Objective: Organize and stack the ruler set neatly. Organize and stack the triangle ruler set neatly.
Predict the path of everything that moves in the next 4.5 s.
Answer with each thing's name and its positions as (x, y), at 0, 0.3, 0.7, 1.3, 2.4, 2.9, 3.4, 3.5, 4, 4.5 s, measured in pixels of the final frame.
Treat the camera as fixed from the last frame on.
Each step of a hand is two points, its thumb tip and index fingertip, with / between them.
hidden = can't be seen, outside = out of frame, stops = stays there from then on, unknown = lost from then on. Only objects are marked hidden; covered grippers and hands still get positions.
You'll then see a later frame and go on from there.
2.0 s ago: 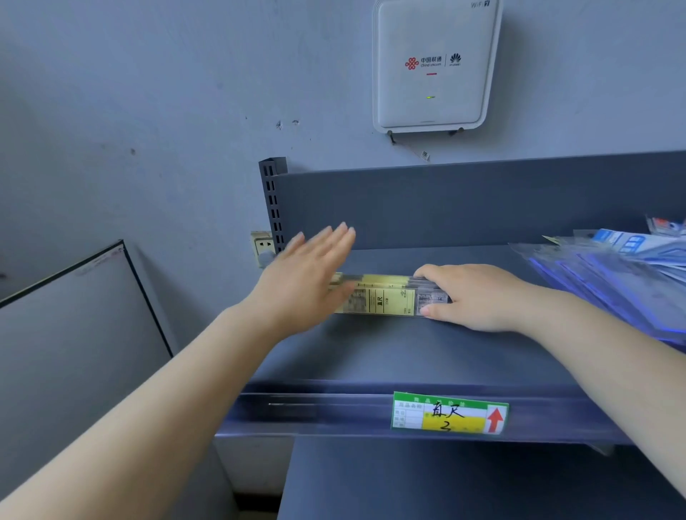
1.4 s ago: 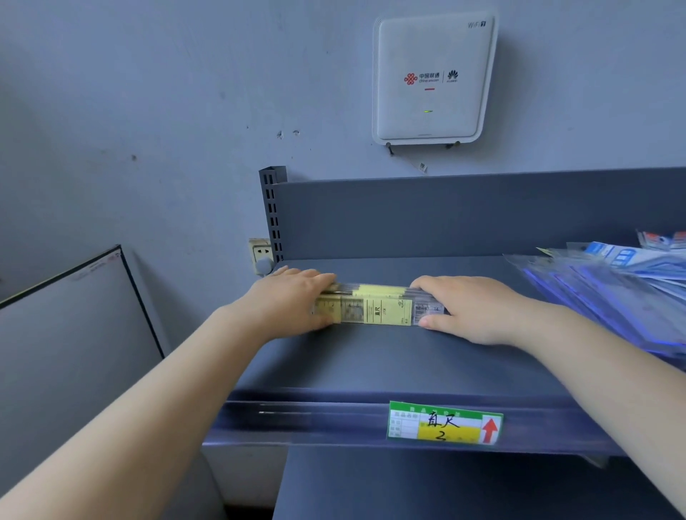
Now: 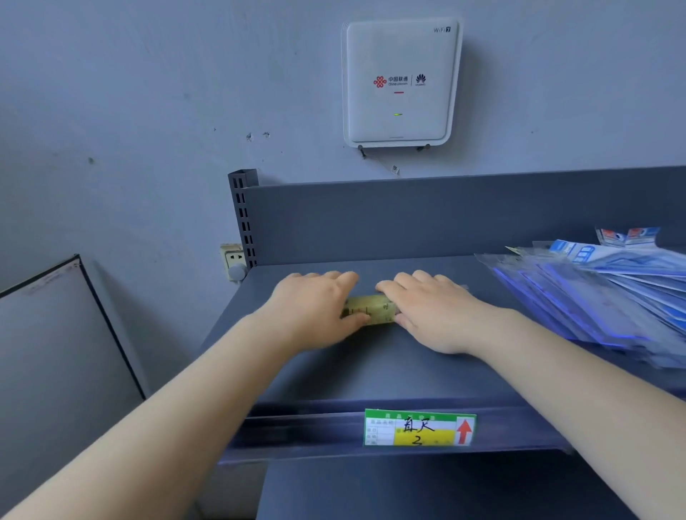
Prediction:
stack of yellow-label packaged rulers: (368, 309) (359, 306) (360, 310) (385, 182) (377, 256) (364, 293) (363, 290) (358, 284) stops
stack of clear purple packaged rulers: (573, 303) (573, 303) (573, 303) (573, 303) (573, 303) (573, 303) (573, 303) (573, 303) (573, 303) (622, 307)
left hand: (370, 309)/(355, 278) (374, 304)/(353, 288) (346, 319)/(320, 298) (333, 142)/(313, 107) (372, 282)/(387, 238) (354, 283)/(359, 300) (355, 277)/(373, 275) (350, 280)/(367, 275) (408, 263)/(406, 226) (564, 297)/(558, 286)
right hand: (388, 307)/(374, 282) (393, 307)/(380, 255) (401, 309)/(396, 286) (369, 202)/(369, 188) (371, 287)/(361, 234) (367, 291)/(374, 294) (381, 298)/(376, 288) (388, 308)/(366, 307) (506, 287)/(483, 254) (646, 292)/(616, 287)

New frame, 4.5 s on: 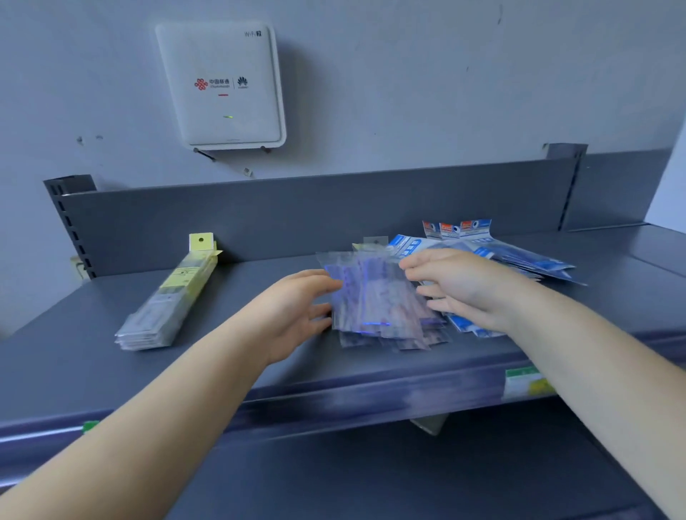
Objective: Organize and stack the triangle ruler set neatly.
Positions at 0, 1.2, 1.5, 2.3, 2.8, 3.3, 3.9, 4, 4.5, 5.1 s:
stack of clear purple packaged rulers: (379, 297) (337, 297) (337, 299) (335, 300) (336, 295) (339, 294) (346, 305) (350, 309) (325, 302) (295, 273)
single yellow-label packaged ruler: hidden hidden hidden (339, 247) (343, 237) (330, 233) (289, 213) (271, 206) (181, 250) (165, 272)
left hand: (338, 291)/(344, 280) (307, 280)/(315, 277) (316, 284)/(319, 281) (326, 239)/(328, 247) (333, 231)/(339, 224) (311, 178)/(312, 173) (242, 156)/(239, 147) (219, 150)/(214, 140) (167, 182)/(162, 175) (178, 212)/(172, 208)
right hand: (403, 281)/(390, 278) (355, 283)/(362, 271) (350, 299)/(354, 283) (334, 279)/(341, 256) (335, 277)/(334, 248) (334, 274)/(343, 235) (333, 282)/(337, 251) (328, 287)/(327, 256) (288, 271)/(292, 244) (163, 303)/(185, 272)

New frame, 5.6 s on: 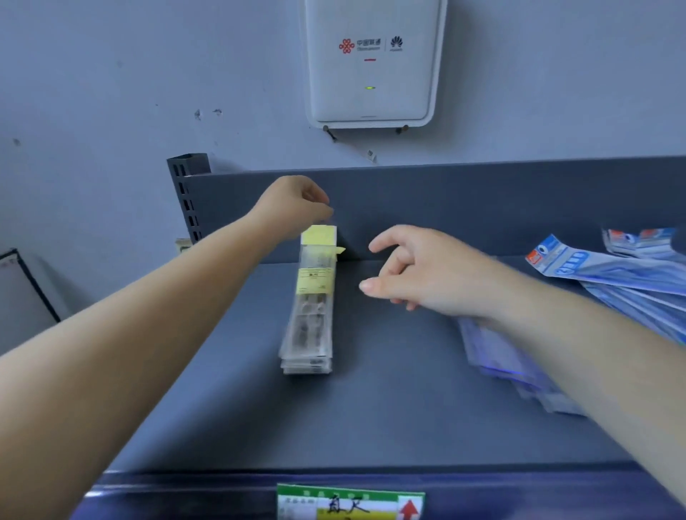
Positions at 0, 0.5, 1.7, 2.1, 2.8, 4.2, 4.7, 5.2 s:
stack of clear purple packaged rulers: (514, 354) (546, 341) (536, 327) (544, 322) (562, 330) (623, 259) (613, 259) (574, 259)
left hand: (328, 207)/(328, 203) (469, 278)/(462, 276) (510, 299)/(510, 310) (540, 321)/(510, 308) (569, 329)/(517, 307) (597, 179)/(557, 161) (621, 191)/(564, 191) (600, 235)/(578, 226)
right hand: (354, 281)/(362, 249) (573, 335)/(547, 277) (530, 316)/(525, 311) (539, 317)/(528, 301) (548, 316)/(540, 313) (564, 246)/(591, 175) (542, 293)/(550, 213) (519, 343)/(506, 255)

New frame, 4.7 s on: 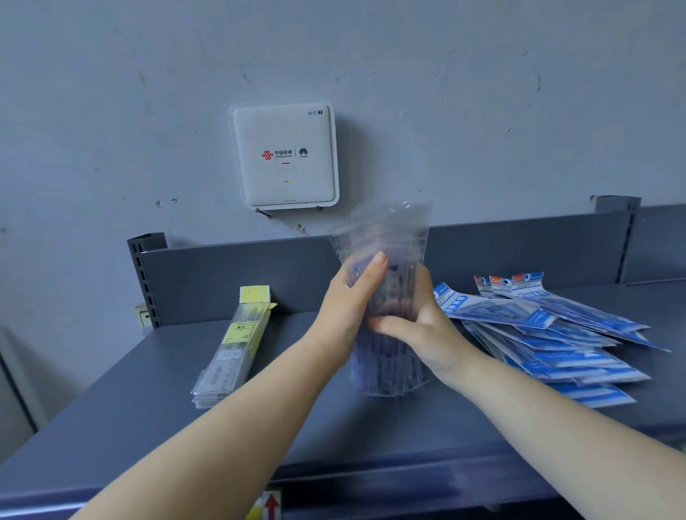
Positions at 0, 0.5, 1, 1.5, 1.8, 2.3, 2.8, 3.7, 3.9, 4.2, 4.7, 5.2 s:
stack of clear purple packaged rulers: (386, 300) (367, 301) (370, 352) (385, 362) (387, 366) (379, 368) (378, 370) (385, 379) (384, 374) (386, 369) (385, 373) (382, 380)
left hand: (392, 258)/(392, 255) (385, 286)/(395, 279) (364, 372)/(363, 296) (366, 383)/(355, 338) (378, 392)/(362, 342) (389, 389)/(371, 330) (386, 391)/(371, 340) (387, 407)/(372, 362) (384, 406)/(368, 364) (385, 398)/(365, 353) (398, 403)/(377, 348) (372, 416)/(366, 368)
right hand: (374, 328)/(382, 270) (361, 366)/(363, 302) (403, 385)/(396, 340) (395, 389)/(393, 310) (393, 386)/(387, 307) (390, 398)/(385, 343) (390, 397)/(381, 324) (394, 406)/(395, 358) (396, 406)/(397, 359) (398, 403)/(406, 356) (390, 395)/(385, 328) (399, 400)/(392, 355)

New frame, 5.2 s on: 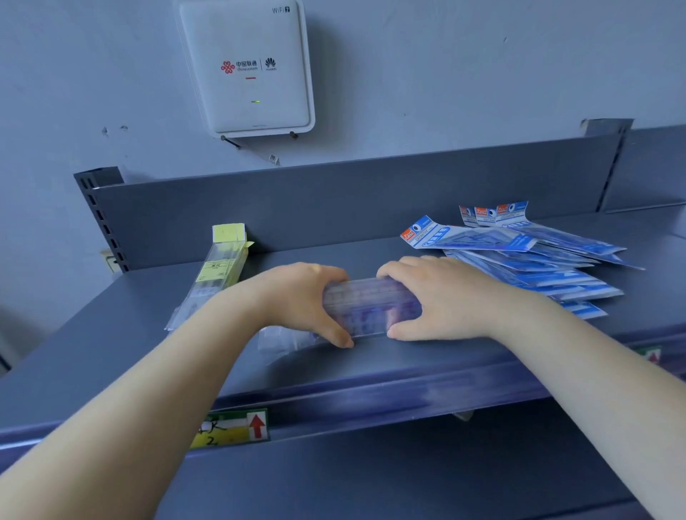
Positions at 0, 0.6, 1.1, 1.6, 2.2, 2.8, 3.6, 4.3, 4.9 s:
stack of clear purple packaged rulers: (364, 308) (365, 314) (369, 290) (359, 270) (399, 232) (408, 226) (376, 248) (371, 265) (361, 282)
few clear blue-patterned packaged rulers: hidden hidden (361, 338) (359, 332) (359, 332) (358, 331) (346, 335) (333, 314) (343, 316)
left hand: (355, 341)/(349, 298) (359, 353)/(355, 298) (360, 329)/(340, 295) (352, 305)/(337, 267) (293, 263)/(266, 237) (287, 326)/(297, 316) (331, 356)/(322, 324) (324, 324)/(327, 294) (314, 316)/(306, 319)
right hand: (382, 325)/(374, 284) (381, 347)/(376, 297) (386, 327)/(390, 282) (375, 305)/(382, 265) (404, 278)/(416, 252) (412, 261)/(415, 243) (385, 273)/(393, 245) (383, 286)/(397, 262) (378, 297)/(376, 269)

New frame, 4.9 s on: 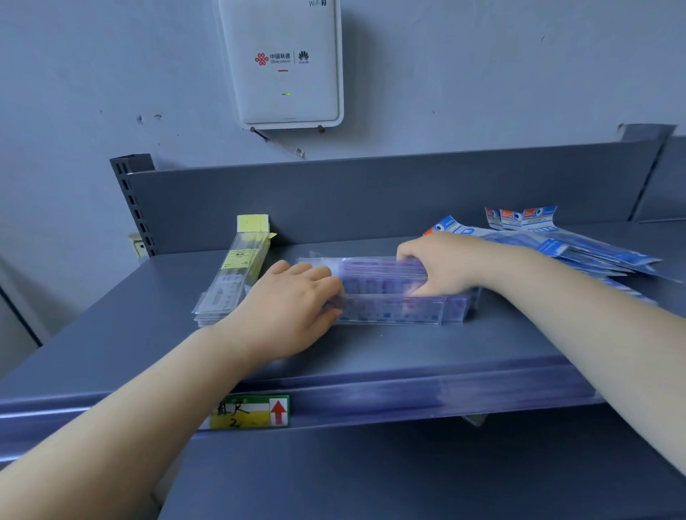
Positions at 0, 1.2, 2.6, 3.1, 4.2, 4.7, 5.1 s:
stack of clear purple packaged rulers: (384, 278) (378, 292) (375, 220) (375, 224) (347, 262) (342, 261) (342, 261)
left hand: (338, 308)/(329, 311) (377, 307)/(372, 265) (339, 172)/(284, 110) (378, 242)/(360, 196) (339, 244)/(334, 275) (434, 212)/(428, 191) (534, 232)/(514, 223)
right hand: (400, 294)/(399, 266) (389, 304)/(384, 243) (373, 253)/(373, 221) (357, 266)/(363, 211) (342, 254)/(340, 278) (456, 203)/(452, 183) (589, 223)/(570, 224)

